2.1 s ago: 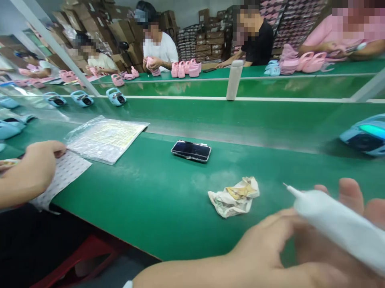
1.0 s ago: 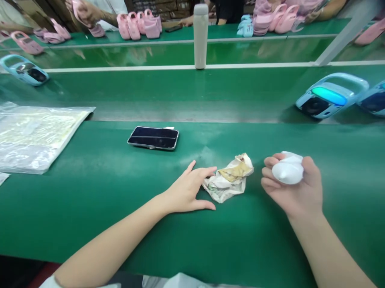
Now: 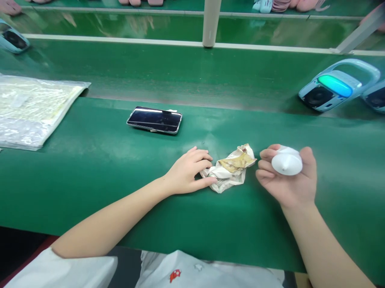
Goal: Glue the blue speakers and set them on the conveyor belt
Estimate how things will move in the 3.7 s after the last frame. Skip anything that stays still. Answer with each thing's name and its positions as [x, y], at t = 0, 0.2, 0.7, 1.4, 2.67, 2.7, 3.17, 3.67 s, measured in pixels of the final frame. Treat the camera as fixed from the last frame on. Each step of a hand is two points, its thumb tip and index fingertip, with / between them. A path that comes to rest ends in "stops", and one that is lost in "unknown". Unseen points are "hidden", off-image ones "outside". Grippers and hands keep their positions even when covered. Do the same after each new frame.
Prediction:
white glue tube: [288, 161] [288, 161] [302, 174] [295, 176] [290, 176] [290, 176] [288, 180] [294, 179]
left hand: [217, 181]/[212, 172] [214, 177]/[212, 171] [217, 171]/[206, 171] [211, 170]/[218, 175] [220, 179]/[225, 180] [220, 179]/[225, 180] [221, 183]/[221, 186] [226, 189]/[223, 194]
right hand: [305, 146]/[278, 151] [306, 146]/[278, 152] [281, 180]/[269, 163] [250, 180]/[256, 164] [245, 178]/[252, 166] [245, 178]/[252, 167] [240, 187]/[245, 169] [249, 185]/[256, 176]

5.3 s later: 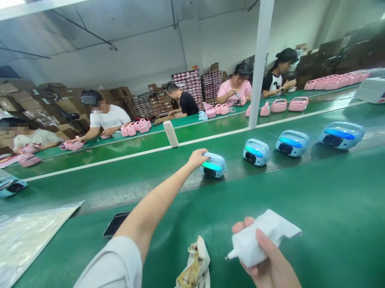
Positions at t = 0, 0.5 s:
white glue tube: [263, 238] [243, 246]
blue speaker with handle: [212, 166] [169, 235]
left hand: [212, 154]/[210, 153] [173, 216]/[171, 216]
right hand: [256, 226]/[248, 225] [230, 232]/[234, 233]

